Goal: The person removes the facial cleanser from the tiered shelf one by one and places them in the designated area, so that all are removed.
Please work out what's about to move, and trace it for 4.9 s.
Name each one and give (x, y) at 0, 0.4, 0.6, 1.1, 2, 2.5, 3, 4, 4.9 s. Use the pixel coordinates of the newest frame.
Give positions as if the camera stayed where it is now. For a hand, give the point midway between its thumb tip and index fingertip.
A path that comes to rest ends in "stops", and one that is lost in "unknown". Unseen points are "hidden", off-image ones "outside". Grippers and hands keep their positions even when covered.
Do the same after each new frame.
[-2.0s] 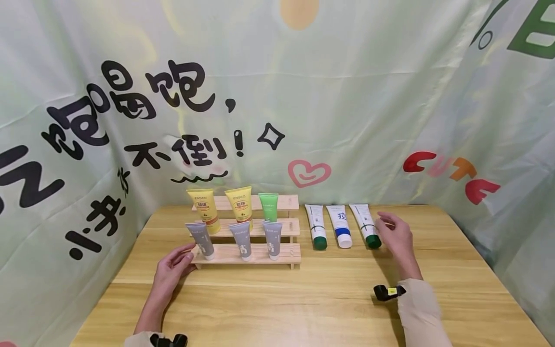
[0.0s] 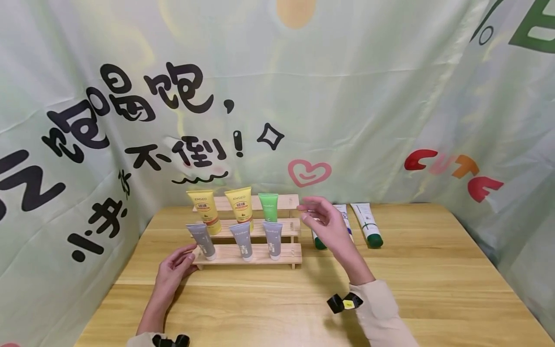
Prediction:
light green cleanser tube: (270, 208) (270, 208) (270, 208) (269, 207) (282, 204) (296, 205) (311, 207) (347, 199) (388, 198)
right hand: (306, 208) (285, 207) (282, 206) (279, 211) (289, 206) (304, 205) (323, 205) (360, 206) (401, 204)

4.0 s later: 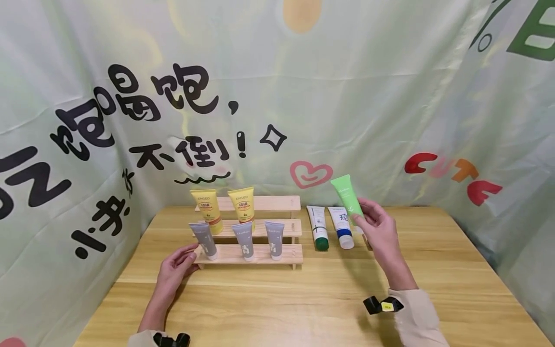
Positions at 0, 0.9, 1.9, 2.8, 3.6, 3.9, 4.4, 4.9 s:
light green cleanser tube: (349, 200) (389, 200) (392, 218) (390, 222) stops
right hand: (361, 207) (402, 206) (405, 221) (403, 225) (407, 223) (406, 216) (387, 208) (362, 211)

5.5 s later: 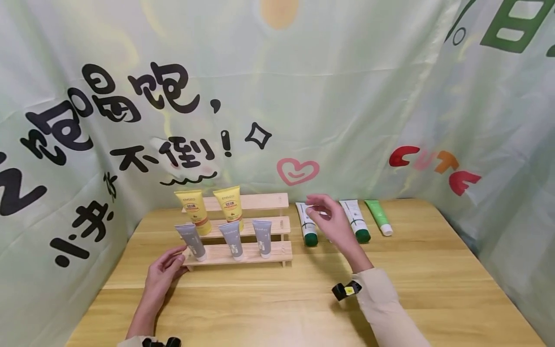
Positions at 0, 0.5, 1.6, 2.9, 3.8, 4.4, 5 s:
yellow cleanser tube: (230, 205) (230, 205) (231, 205) (258, 190) (286, 201) (304, 208) (331, 206)
right hand: (312, 204) (280, 199) (239, 202) (265, 182) (295, 188) (311, 202) (344, 200)

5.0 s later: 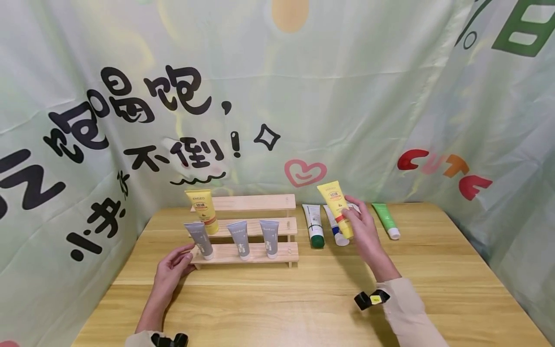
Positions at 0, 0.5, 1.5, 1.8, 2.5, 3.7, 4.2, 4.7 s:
yellow cleanser tube: (338, 208) (358, 206) (393, 206) (401, 209) (408, 214) (409, 219) stops
right hand: (351, 202) (370, 203) (407, 207) (414, 212) (424, 218) (427, 221) (430, 219) (431, 206)

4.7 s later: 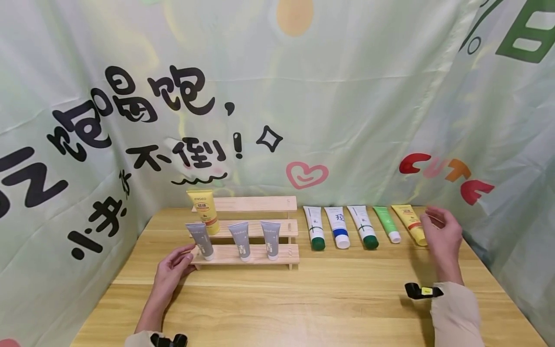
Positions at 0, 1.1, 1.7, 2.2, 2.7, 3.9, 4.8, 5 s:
right hand: (433, 210) (366, 207) (331, 213) (299, 204) (263, 196) (210, 194) (212, 207) (212, 203)

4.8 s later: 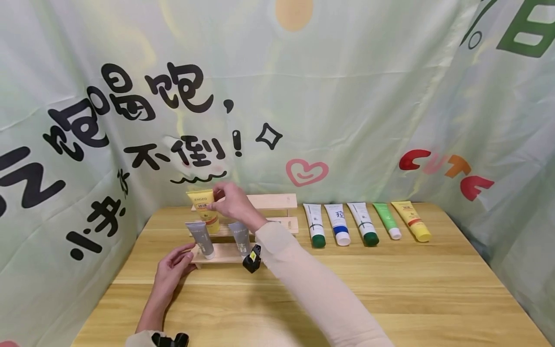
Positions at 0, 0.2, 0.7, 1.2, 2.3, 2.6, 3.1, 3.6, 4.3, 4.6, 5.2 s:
yellow cleanser tube: (205, 209) (205, 207) (212, 190) (237, 180) (284, 197) (295, 203) (311, 214) (322, 231) (330, 259) (326, 268) (324, 280)
right hand: (212, 206) (212, 201) (218, 181) (243, 170) (289, 180) (300, 185) (317, 200) (327, 217) (337, 244) (332, 253) (326, 264)

